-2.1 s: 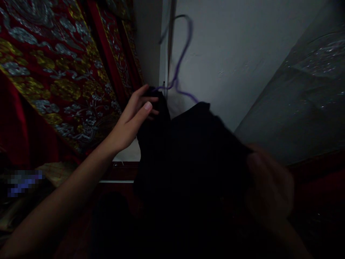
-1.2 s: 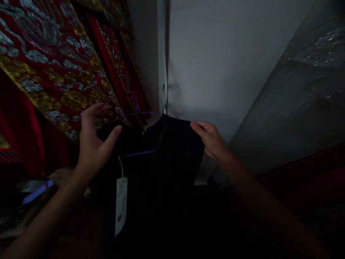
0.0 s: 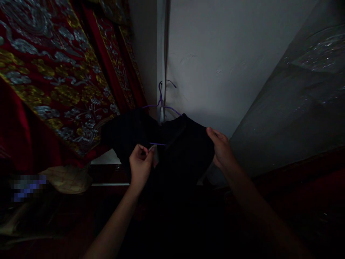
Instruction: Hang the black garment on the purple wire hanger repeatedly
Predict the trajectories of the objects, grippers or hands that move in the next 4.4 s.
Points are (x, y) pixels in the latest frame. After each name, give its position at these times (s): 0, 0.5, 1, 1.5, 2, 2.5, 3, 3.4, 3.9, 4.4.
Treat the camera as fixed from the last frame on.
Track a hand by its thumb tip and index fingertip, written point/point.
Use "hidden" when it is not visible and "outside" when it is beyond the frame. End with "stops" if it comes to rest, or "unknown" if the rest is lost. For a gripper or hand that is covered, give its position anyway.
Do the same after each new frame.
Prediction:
black garment: (164, 160) (163, 161) (163, 161) (154, 157) (159, 158) (161, 157) (162, 156) (161, 156) (161, 156) (156, 156)
left hand: (155, 147)/(147, 152) (140, 144)/(136, 147) (138, 169)/(134, 166) (151, 176)/(144, 184) (146, 177)/(145, 171) (161, 190)/(160, 182) (162, 189)/(164, 185) (161, 188)/(162, 183) (159, 188)/(158, 182) (156, 186)/(155, 183)
right hand: (206, 126)/(202, 130) (205, 129)/(201, 132) (199, 161)/(205, 158) (157, 175)/(158, 186) (157, 191)/(160, 200) (162, 187)/(166, 198) (164, 183)/(166, 192) (162, 184)/(164, 188) (160, 183)/(159, 191) (169, 129)/(167, 135)

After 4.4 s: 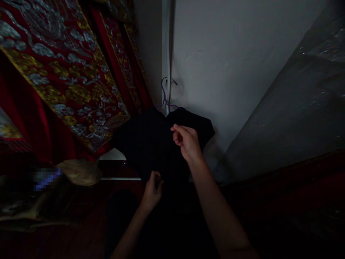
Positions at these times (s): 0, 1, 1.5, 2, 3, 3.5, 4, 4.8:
black garment: (162, 153) (167, 154) (161, 154) (165, 157) (170, 206) (164, 187) (158, 176) (158, 173)
purple wire hanger: (165, 108) (165, 108) (165, 108) (165, 108) (165, 108) (165, 108) (167, 118) (167, 118)
left hand: (161, 181)/(161, 178) (167, 129)/(172, 121) (136, 116)/(138, 115) (126, 156)/(128, 157) (176, 183)/(180, 171) (147, 180)/(146, 185) (129, 168)/(129, 169) (135, 131)/(137, 125)
right hand: (174, 125)/(172, 131) (172, 126)/(171, 135) (162, 139)/(164, 144) (177, 168)/(178, 177) (171, 195)/(169, 183) (188, 130)/(184, 123) (184, 141)/(184, 143) (182, 148)/(179, 148)

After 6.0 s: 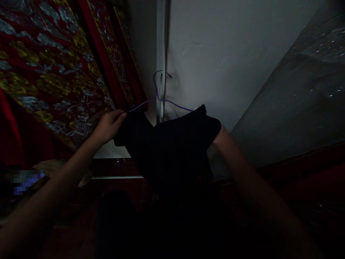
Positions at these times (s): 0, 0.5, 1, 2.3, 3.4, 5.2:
black garment: (170, 158) (171, 155) (171, 152) (159, 159) (150, 150) (157, 150)
purple wire hanger: (159, 108) (159, 106) (133, 111) (182, 104) (165, 105) (165, 105)
left hand: (126, 114)/(128, 114) (131, 117)/(138, 110) (134, 110)/(132, 116) (123, 145)/(137, 149) (150, 180)/(149, 175) (160, 175)/(162, 173)

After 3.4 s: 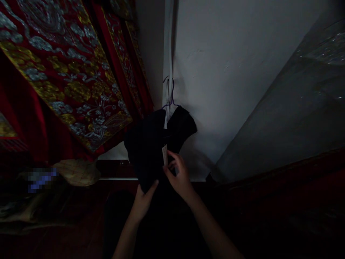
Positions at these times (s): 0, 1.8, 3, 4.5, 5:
black garment: (157, 151) (163, 151) (165, 152) (164, 154) (168, 157)
left hand: (157, 180)/(155, 175) (167, 176)/(168, 174) (168, 180)/(166, 180) (171, 181)/(172, 184) (164, 138)/(168, 129)
right hand: (164, 168)/(166, 154) (155, 174)/(150, 161) (171, 178)/(172, 187) (179, 119)/(177, 124) (171, 134)/(168, 141)

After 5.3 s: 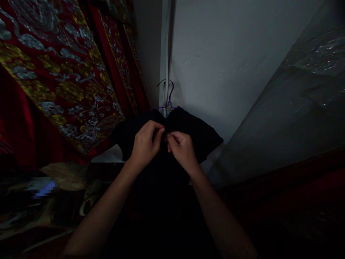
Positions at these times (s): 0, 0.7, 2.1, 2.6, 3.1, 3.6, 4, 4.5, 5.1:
black garment: (164, 160) (165, 158) (158, 215) (167, 212) (149, 184) (156, 180) (163, 172) (165, 179) (168, 167)
purple wire hanger: (169, 108) (169, 108) (169, 108) (169, 108) (169, 108) (174, 120) (178, 117) (181, 118) (169, 113)
left hand: (161, 128)/(162, 130) (131, 156)/(133, 159) (159, 183)/(164, 184) (147, 211)/(148, 208) (132, 173)/(128, 180) (124, 164)/(119, 170) (129, 146)/(121, 153) (131, 149)/(127, 155) (143, 120)/(151, 116)
right hand: (167, 136)/(165, 143) (172, 183)/(170, 191) (155, 195)/(152, 192) (189, 200)/(188, 189) (171, 135)/(167, 135) (186, 139)/(188, 145) (192, 138)/(196, 147) (196, 139)/(200, 147) (207, 130)/(215, 116)

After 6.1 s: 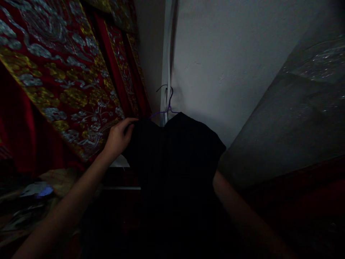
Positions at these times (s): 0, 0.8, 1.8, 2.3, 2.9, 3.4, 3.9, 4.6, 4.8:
black garment: (174, 165) (160, 196) (162, 157) (167, 162) (164, 160) stops
purple wire hanger: (169, 115) (148, 162) (160, 105) (167, 117) stops
left hand: (134, 125)/(139, 121) (155, 162)/(165, 164) (142, 155)/(146, 145) (159, 174)/(161, 164) (162, 189)/(165, 190) (165, 197)/(155, 183) (166, 201)/(161, 190) (165, 202)/(163, 194) (160, 200)/(160, 197)
right hand: (202, 134)/(195, 137) outside/(159, 227) (199, 114)/(197, 119) (204, 127)/(200, 132) (200, 137)/(203, 134) (174, 195)/(174, 195) (166, 197)/(167, 201) (168, 198)/(173, 208) (164, 198)/(167, 205)

